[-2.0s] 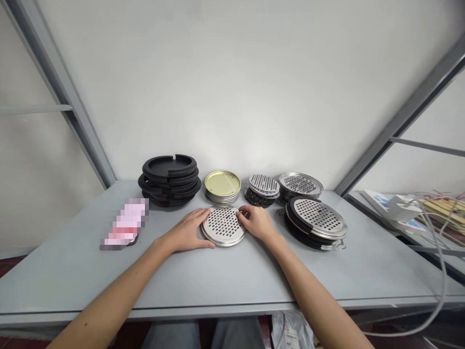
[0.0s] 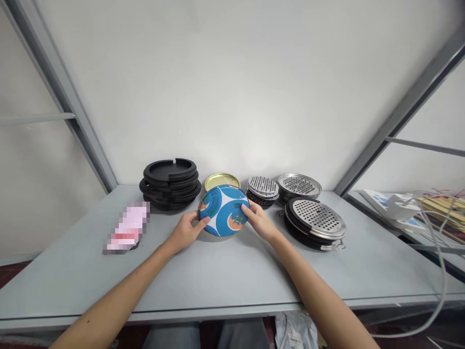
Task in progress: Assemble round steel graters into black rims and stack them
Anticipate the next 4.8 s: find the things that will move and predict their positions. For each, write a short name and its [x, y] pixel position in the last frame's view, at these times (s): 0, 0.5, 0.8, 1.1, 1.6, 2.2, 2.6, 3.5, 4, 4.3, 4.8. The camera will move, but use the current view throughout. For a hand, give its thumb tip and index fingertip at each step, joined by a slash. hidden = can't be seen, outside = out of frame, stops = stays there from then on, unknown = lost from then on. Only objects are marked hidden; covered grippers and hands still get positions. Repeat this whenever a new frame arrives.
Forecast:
round perforated steel grater with blue patterned base: [224, 211] [218, 213] [228, 200] [223, 210] [226, 215] [231, 221] [231, 223] [250, 230] [254, 229] stops
black round rim holder: [170, 170] [170, 170] [170, 170] [170, 170] [170, 170] [170, 170] [170, 170] [170, 170] [171, 169] [176, 170] [216, 187]
right hand: [241, 205]/[233, 202] [234, 213]/[226, 214] [242, 203]/[235, 205] [238, 212]/[232, 208] [237, 216]/[231, 208] [232, 229]/[223, 220] [222, 244]/[224, 233] [238, 217]/[242, 219] [241, 214]/[243, 214] [240, 214]/[241, 214] [242, 210]/[245, 195]

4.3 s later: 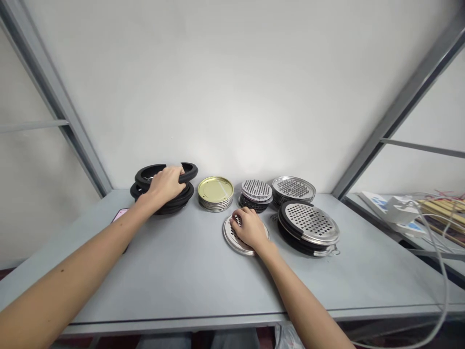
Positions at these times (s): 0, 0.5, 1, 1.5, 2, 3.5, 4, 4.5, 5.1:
round perforated steel grater with blue patterned base: [246, 234] [245, 233] [246, 233] [243, 232] [250, 226] [216, 241] [217, 239] [213, 238] [212, 237]
black round rim holder: [166, 174] [203, 192] [201, 236] [199, 235] [201, 240] [208, 241] stops
left hand: [182, 182]/[182, 179] [196, 202]/[194, 203] [180, 236]/[197, 226] [171, 234]/[194, 238] [200, 266]/[207, 260] [195, 263]/[201, 219] [193, 265]/[199, 216] [193, 265]/[200, 217] [196, 264]/[201, 219]
right hand: [232, 219]/[234, 218] [233, 214]/[237, 199] [232, 224]/[219, 213] [232, 251]/[230, 219] [241, 235]/[236, 220] [221, 248]/[210, 230] [230, 264]/[229, 219] [222, 269]/[224, 215] [227, 261]/[223, 219]

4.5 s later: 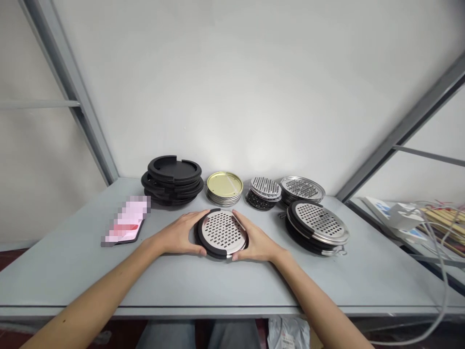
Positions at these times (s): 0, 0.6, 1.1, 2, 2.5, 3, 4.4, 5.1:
round perforated steel grater with blue patterned base: [225, 232] [224, 230] [223, 230] [224, 228] [223, 227] [223, 225] [222, 226] [224, 222]
left hand: [205, 257]/[212, 210] [208, 256]/[212, 212] [208, 257]/[213, 213] [206, 250]/[208, 210] [206, 251]/[209, 210] [204, 246]/[212, 218] [208, 239]/[215, 222] [203, 226]/[210, 216]
right hand: [234, 262]/[234, 210] [239, 255]/[234, 214] [236, 255]/[236, 211] [239, 247]/[236, 213] [238, 249]/[235, 213] [240, 244]/[238, 212] [234, 246]/[226, 227] [242, 230]/[236, 216]

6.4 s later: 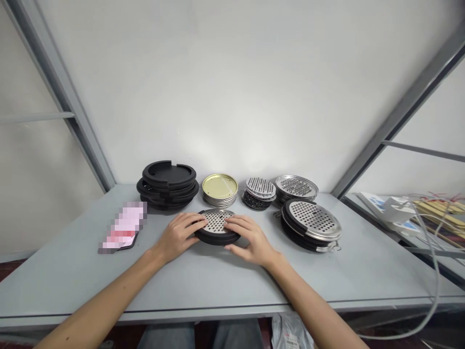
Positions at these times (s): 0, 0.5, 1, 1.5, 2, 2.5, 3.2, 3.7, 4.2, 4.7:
round perforated steel grater with blue patterned base: [217, 222] [218, 225] [215, 223] [222, 234] [303, 205] [319, 213] [321, 211] [308, 201] [309, 210] [311, 211]
black round rim holder: [217, 228] [218, 231] [216, 228] [224, 238] [307, 208] [323, 216] [325, 214] [312, 204] [314, 213] [314, 214]
left hand: [201, 234]/[209, 223] [208, 245]/[211, 227] [203, 234]/[207, 227] [198, 235]/[201, 219] [196, 227]/[200, 226] stops
right hand: [226, 248]/[222, 226] [231, 243]/[223, 231] [229, 248]/[221, 226] [233, 261]/[221, 243] [320, 234]/[314, 218] [336, 241]/[330, 226] [337, 235]/[333, 220] [326, 227]/[320, 214] [328, 236]/[321, 221] [328, 237]/[323, 222]

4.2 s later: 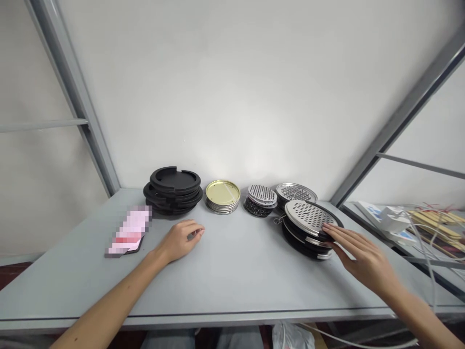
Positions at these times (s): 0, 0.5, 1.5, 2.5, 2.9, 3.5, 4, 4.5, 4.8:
gold round metal tray: [222, 193] [222, 193] [222, 193] [223, 193] [223, 193] [223, 193] [224, 191] [226, 193] [217, 228]
left hand: [201, 231]/[205, 233] [200, 232]/[204, 234] [200, 230]/[203, 234] [201, 230]/[204, 234] [201, 230]/[204, 233] [202, 230]/[205, 233] [203, 232]/[207, 234] [198, 225]/[201, 208] [197, 223]/[198, 205]
right hand: [328, 243]/[322, 228] [329, 244]/[324, 229] [228, 207]/[225, 204] [230, 202]/[226, 201] [228, 205]/[225, 205] [224, 205]/[223, 204] [228, 200]/[226, 200] [235, 209]/[229, 205] [231, 243]/[223, 242]

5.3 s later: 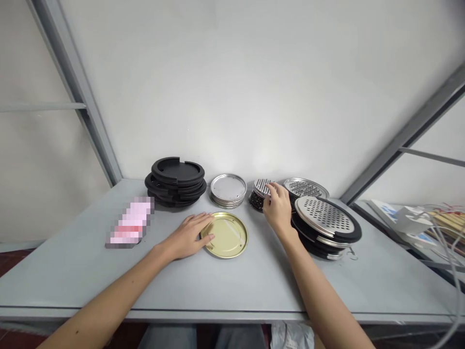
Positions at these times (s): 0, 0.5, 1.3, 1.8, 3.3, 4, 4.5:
small spiked steel grater disc: [267, 187] [270, 188] [270, 182] [220, 215] [225, 232] stops
left hand: [212, 236]/[217, 219] [212, 233]/[216, 219] [211, 236]/[215, 221] [205, 224]/[209, 212] [203, 227]/[207, 219] stops
right hand: [268, 196]/[265, 185] [269, 195]/[267, 189] [268, 192]/[266, 187] [234, 230]/[228, 227] [237, 248]/[234, 242] [232, 250]/[226, 248] [231, 250]/[225, 246]

